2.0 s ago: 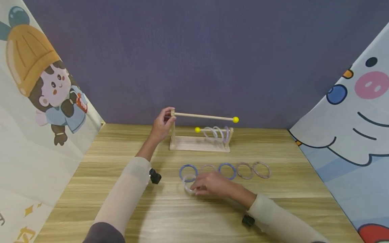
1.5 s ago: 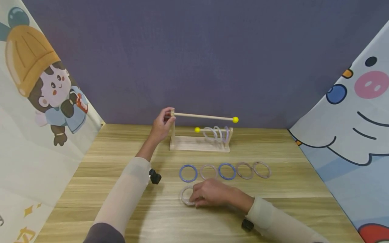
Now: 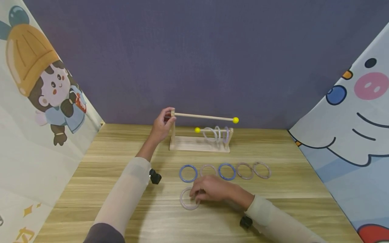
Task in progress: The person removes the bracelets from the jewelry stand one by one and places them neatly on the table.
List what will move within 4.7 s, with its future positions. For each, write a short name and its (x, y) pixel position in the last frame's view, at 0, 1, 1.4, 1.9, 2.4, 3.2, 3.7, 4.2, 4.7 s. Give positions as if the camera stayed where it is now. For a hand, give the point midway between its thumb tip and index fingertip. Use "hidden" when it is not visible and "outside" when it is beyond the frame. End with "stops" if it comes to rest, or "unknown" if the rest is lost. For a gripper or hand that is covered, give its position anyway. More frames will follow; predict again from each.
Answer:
right hand: (194, 201) (201, 161) (207, 147) (214, 137) (215, 136) (213, 136) (212, 135) (208, 135) (203, 134)

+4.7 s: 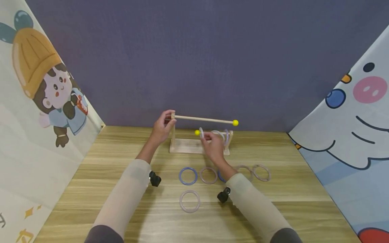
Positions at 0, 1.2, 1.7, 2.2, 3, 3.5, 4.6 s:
white bracelet: (202, 136) (197, 138) (198, 140) (200, 148) (203, 171) (207, 184) (212, 192)
right hand: (203, 137) (198, 139) (200, 144) (202, 153) (209, 178) (212, 189) (219, 202)

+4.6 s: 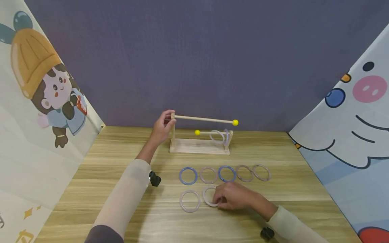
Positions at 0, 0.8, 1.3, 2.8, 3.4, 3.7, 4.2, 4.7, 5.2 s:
right hand: (218, 208) (216, 199) (215, 172) (221, 139) (221, 137) (219, 137) (214, 136) stops

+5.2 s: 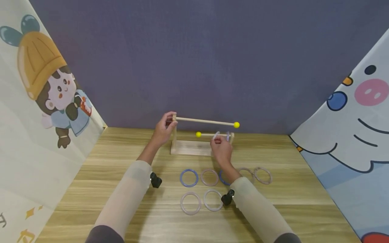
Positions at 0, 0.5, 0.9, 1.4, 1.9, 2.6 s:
white bracelet: (216, 138) (213, 137) (208, 136) (202, 136) (196, 138) (197, 141)
right hand: (214, 140) (213, 140) (209, 139) (202, 140) (197, 143) (199, 146)

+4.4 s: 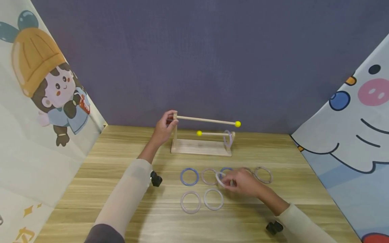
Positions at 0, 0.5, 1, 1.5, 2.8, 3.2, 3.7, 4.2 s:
white bracelet: (222, 180) (228, 191) (233, 196) stops
right hand: (225, 189) (232, 200) (236, 208) (238, 210) (236, 152) (234, 144) (232, 141) (231, 141)

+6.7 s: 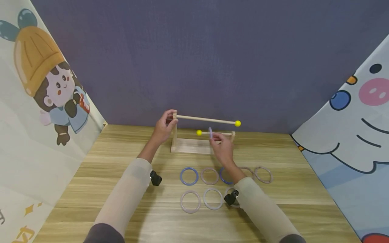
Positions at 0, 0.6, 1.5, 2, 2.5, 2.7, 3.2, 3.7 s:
lavender bracelet: (211, 136) (203, 136) (198, 137) (200, 140) (206, 144) (209, 146) (217, 154) (225, 160)
right hand: (213, 137) (204, 137) (200, 139) (202, 144) (208, 148) (211, 151) (219, 159) (228, 165)

